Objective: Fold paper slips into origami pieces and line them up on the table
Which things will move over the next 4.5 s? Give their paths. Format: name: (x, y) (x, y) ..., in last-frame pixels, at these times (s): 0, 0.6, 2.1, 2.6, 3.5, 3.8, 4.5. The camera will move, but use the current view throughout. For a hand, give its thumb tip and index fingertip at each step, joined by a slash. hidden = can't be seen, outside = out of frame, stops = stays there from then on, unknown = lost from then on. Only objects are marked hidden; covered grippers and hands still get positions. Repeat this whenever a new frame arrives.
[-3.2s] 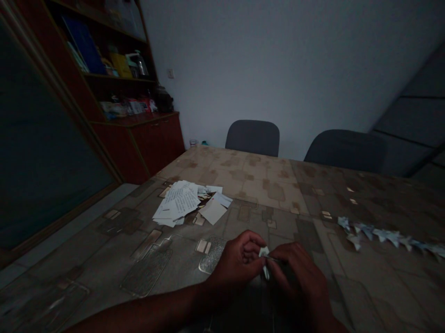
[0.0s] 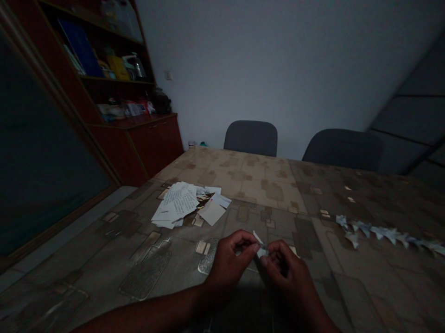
small white folded paper: (261, 250) (261, 252) (263, 253) (261, 253) (261, 257) (261, 256) (259, 262)
left hand: (258, 246)/(259, 248) (259, 249)/(261, 250) (262, 247)/(260, 251) (260, 258)/(264, 256) (265, 247)/(259, 251) (264, 249)/(259, 253) (264, 247)/(258, 256)
right hand: (262, 259)/(265, 262) (266, 257)/(266, 255) (272, 251)/(271, 255) (267, 258)/(266, 263) (268, 251)/(264, 256) stops

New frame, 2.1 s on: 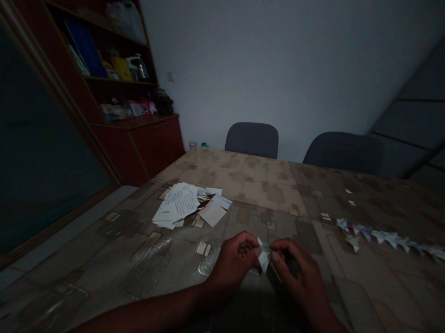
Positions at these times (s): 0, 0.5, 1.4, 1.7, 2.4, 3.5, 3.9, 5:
small white folded paper: (264, 255) (261, 255) (262, 259) (262, 258) (260, 263) (262, 259) stops
left hand: (263, 249)/(260, 253) (260, 260)/(264, 258) (265, 249)/(259, 252) (265, 250)/(259, 255) (264, 249)/(258, 258) (270, 262)/(261, 256) (268, 263)/(261, 256) (264, 267)/(261, 254)
right hand: (273, 253)/(271, 257) (267, 260)/(266, 265) (269, 253)/(264, 258) (268, 253)/(265, 260) (267, 254)/(264, 260) (266, 254)/(267, 261) (267, 256)/(268, 263) (271, 248)/(270, 259)

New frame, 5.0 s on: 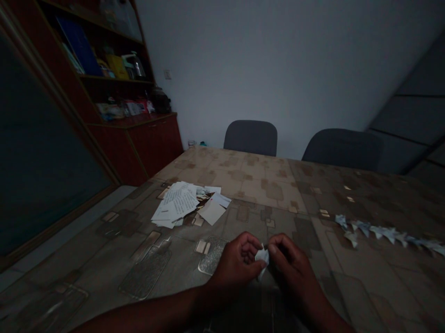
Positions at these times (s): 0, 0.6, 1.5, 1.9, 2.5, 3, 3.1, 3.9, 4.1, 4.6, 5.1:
small white folded paper: (263, 257) (263, 251) (261, 251) (262, 250) (262, 242) (263, 243) (263, 244) (261, 249) (261, 250) (265, 244) (265, 245)
left hand: (264, 264)/(261, 251) (267, 260)/(262, 253) (261, 251)/(260, 257) (261, 247)/(258, 254) (259, 236)/(253, 240) (261, 237)/(255, 242) (264, 245)/(258, 241) (263, 252)/(263, 251) (263, 254)/(264, 252) (259, 241)/(256, 231) (262, 251)/(266, 242)
right hand: (270, 245)/(270, 256) (266, 252)/(271, 259) (264, 253)/(267, 265) (266, 250)/(271, 268) (266, 253)/(264, 252) (267, 248)/(269, 265) (266, 249)/(269, 266) (269, 251)/(267, 254) (269, 251)/(268, 257) (269, 251)/(271, 249) (270, 246)/(269, 251)

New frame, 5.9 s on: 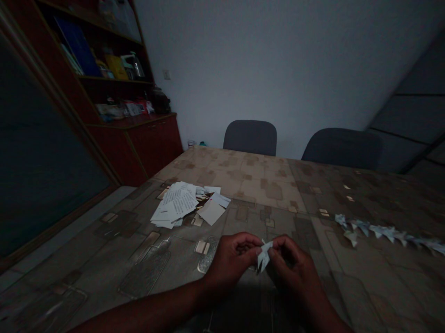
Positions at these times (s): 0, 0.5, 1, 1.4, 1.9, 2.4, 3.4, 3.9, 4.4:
small white folded paper: (264, 255) (265, 258) (264, 258) (264, 257) (263, 259) (264, 263) (263, 257) (265, 260) (263, 265)
left hand: (263, 251)/(263, 249) (266, 253)/(267, 253) (267, 259)/(266, 253) (267, 257)/(264, 254) (267, 257)/(262, 254) (266, 259)/(262, 256) (265, 256)/(260, 251) (266, 257)/(262, 255) (267, 257)/(260, 263)
right hand: (270, 250)/(270, 257) (268, 250)/(268, 255) (267, 253)/(268, 257) (267, 254)/(268, 262) (269, 251)/(266, 262) (269, 251)/(270, 262) (263, 254)/(264, 242) (268, 250)/(269, 253) (266, 251)/(267, 255)

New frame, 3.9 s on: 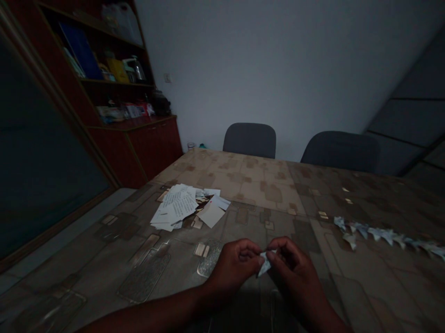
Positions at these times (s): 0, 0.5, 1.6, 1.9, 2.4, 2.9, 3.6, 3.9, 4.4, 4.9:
small white folded paper: (265, 263) (262, 268) (266, 270) (266, 270) (265, 265) (264, 264) (261, 266) (260, 266) (261, 265) (260, 271)
left hand: (265, 260)/(262, 257) (267, 259)/(260, 265) (259, 283)/(262, 287) (260, 287)/(263, 291) (252, 281)/(258, 284) (252, 280)/(250, 287) (251, 273)/(250, 282) (249, 273)/(248, 285) (249, 277)/(251, 277) (249, 274)/(253, 273)
right hand: (267, 253)/(269, 256) (265, 253)/(267, 258) (272, 256)/(270, 259) (266, 260)/(267, 259) (268, 260)/(268, 258) (268, 267)/(266, 262) (272, 261)/(268, 261) (270, 262)/(267, 259) (269, 262)/(267, 259) (267, 271)/(263, 267)

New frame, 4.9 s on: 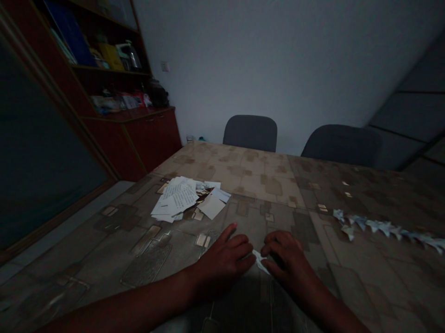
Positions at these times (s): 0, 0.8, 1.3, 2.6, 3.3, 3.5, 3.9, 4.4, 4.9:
small white folded paper: (260, 261) (265, 266) (261, 267) (262, 266) (268, 271) stops
left hand: (249, 264)/(253, 262) (250, 273)/(256, 274) (254, 272)/(255, 266) (250, 267)/(256, 266) (256, 286)/(261, 286) (256, 295)/(259, 292) (262, 286)/(264, 286) (265, 282)/(263, 287) (255, 282)/(260, 288)
right hand: (266, 260)/(263, 257) (267, 260)/(261, 261) (271, 270)/(258, 262) (275, 281)/(267, 278) (274, 269)/(269, 271) (274, 269)/(269, 262) (280, 258)/(279, 267) (280, 286)/(276, 291) (273, 291)/(272, 283)

